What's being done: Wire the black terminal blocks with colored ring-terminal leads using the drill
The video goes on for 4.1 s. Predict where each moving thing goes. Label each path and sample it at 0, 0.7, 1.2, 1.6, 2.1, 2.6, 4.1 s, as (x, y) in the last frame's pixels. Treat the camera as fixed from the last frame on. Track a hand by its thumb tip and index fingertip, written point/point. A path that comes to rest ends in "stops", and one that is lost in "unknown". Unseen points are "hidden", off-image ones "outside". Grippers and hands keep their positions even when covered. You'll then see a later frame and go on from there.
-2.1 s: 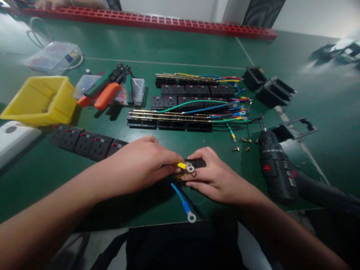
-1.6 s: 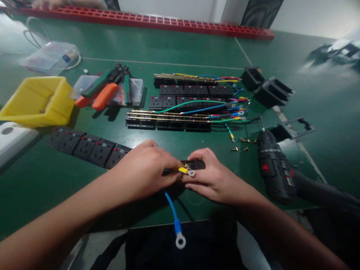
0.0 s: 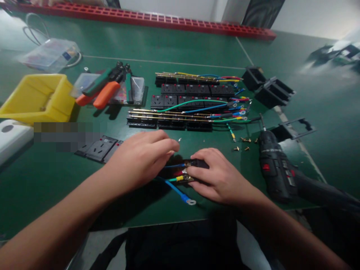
left hand: (170, 153)/(175, 153) (168, 165)/(175, 164) (175, 170)/(174, 169) (175, 170)/(176, 169) (175, 167)/(176, 165) (173, 165)/(169, 164) (172, 171)/(178, 166)

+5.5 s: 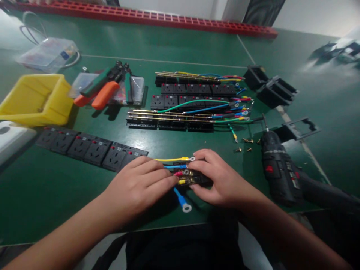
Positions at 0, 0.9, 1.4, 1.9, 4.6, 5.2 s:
black socket strip with colored leads: (106, 154) (100, 165) (101, 163) (99, 163) (103, 155) (103, 155)
black cordless drill: (281, 170) (281, 170) (281, 170) (281, 170) (334, 177) (309, 181)
left hand: (170, 184)/(177, 180) (176, 182)/(182, 175) (178, 179)/(181, 175) (175, 179)/(181, 173) (203, 144)/(201, 139) (194, 143)/(193, 138)
right hand: (193, 186)/(186, 170) (191, 178)/(188, 171) (191, 178)/(187, 171) (192, 176)/(186, 170) (344, 224)/(291, 200) (304, 205)/(280, 219)

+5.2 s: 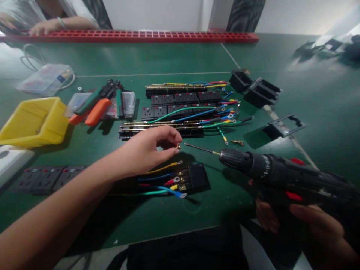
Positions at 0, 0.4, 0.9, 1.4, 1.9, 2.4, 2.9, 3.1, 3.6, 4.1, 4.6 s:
black socket strip with colored leads: (83, 173) (83, 173) (83, 173) (83, 173) (83, 173) (92, 177) (83, 173) (85, 174) (82, 177) (82, 177) (85, 178)
black cordless drill: (287, 178) (284, 182) (283, 181) (281, 181) (282, 179) (277, 168) (233, 145) (230, 144) (234, 153) (231, 153) (235, 152)
small brass screw: (179, 146) (179, 150) (179, 152) (177, 152) (179, 151) (181, 132) (141, 100) (143, 98) (139, 104) stops
left hand: (180, 151)/(179, 146) (180, 151)/(180, 148) (178, 153)/(180, 150) (175, 153)/(185, 147) (178, 154)/(189, 141) (163, 177)/(159, 178) (152, 171)/(160, 166) (153, 174)/(163, 171) (154, 179)/(158, 180) (166, 189)/(165, 188) (161, 201)/(166, 187)
right hand: (290, 203)/(271, 218) (293, 211)/(269, 221) (294, 212)/(268, 221) (289, 208)/(268, 221) (289, 206)/(267, 217) (294, 197)/(251, 179) (255, 185)/(216, 167) (250, 183)/(214, 163) (249, 195)/(218, 168) (249, 193)/(215, 170) (249, 191)/(215, 170)

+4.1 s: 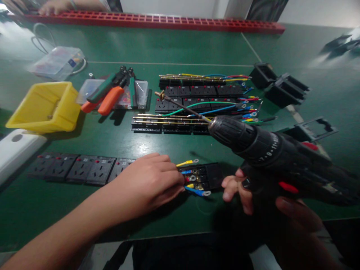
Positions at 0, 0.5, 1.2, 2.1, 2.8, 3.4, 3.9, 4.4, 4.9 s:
black socket strip with colored leads: (104, 171) (106, 172) (114, 168) (115, 167) (111, 170) (111, 169) (110, 170) (108, 172) (103, 175)
small brass screw: (160, 94) (161, 94) (159, 96) (160, 95) (159, 95) (158, 94) (157, 95) (156, 96) (151, 99)
left hand: (184, 188)/(181, 187) (177, 200)/(182, 186) (183, 184)/(185, 181) (177, 197)/(174, 212) (179, 191)/(180, 192) (182, 190)/(182, 190) (181, 191)/(180, 194) (175, 191)/(176, 200) (174, 186)/(175, 195)

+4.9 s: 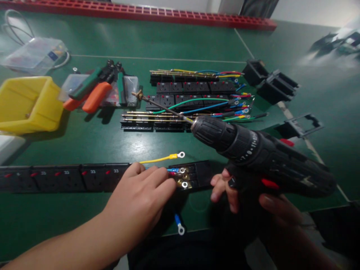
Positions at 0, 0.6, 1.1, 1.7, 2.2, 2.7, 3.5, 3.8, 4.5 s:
black socket strip with colored leads: (84, 178) (89, 172) (89, 171) (90, 169) (87, 169) stops
black terminal block with brass contacts: (197, 175) (197, 175) (197, 175) (197, 175) (197, 175) (197, 175) (197, 175) (197, 175) (191, 169)
black cordless drill: (267, 155) (265, 156) (274, 158) (290, 183) (283, 158) (280, 164) stops
small brass screw: (138, 95) (139, 95) (144, 92) (260, 102) (266, 110) hidden hidden hidden hidden
left hand: (165, 186)/(167, 194) (172, 186)/(173, 184) (172, 184)/(170, 188) (173, 183)/(168, 188) (173, 184)/(170, 187) (169, 184)/(169, 186) (173, 192)/(174, 192) (171, 196)/(169, 204) (167, 195)/(168, 202)
right hand: (268, 199)/(227, 175) (268, 200)/(227, 175) (285, 203)/(236, 176) (302, 189)/(298, 168) (286, 170)/(287, 157) (258, 179)/(252, 184) (182, 192)/(192, 205) (191, 199)/(195, 200) (187, 163)/(191, 158)

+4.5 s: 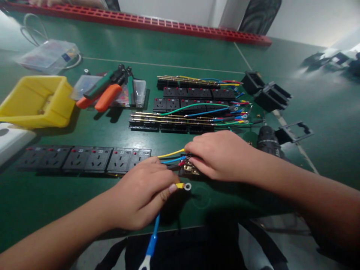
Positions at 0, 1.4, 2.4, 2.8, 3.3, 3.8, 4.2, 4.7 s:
black socket strip with colored leads: (103, 160) (104, 160) (110, 156) (109, 155) (106, 156) (106, 158) (105, 157) (103, 155)
left hand: (175, 188)/(174, 196) (170, 166)/(171, 168) (173, 174)/(176, 173) (175, 175)/(177, 171) (168, 161)/(171, 152) (172, 164)/(173, 163) (171, 166)/(172, 168) (168, 157)/(169, 156)
right hand: (192, 160)/(195, 157) (183, 165)/(192, 175) (189, 160)/(190, 164) (183, 156)/(194, 159) (179, 157)/(178, 162) (174, 165)/(188, 173) (181, 168)/(188, 173) (186, 166)/(186, 162)

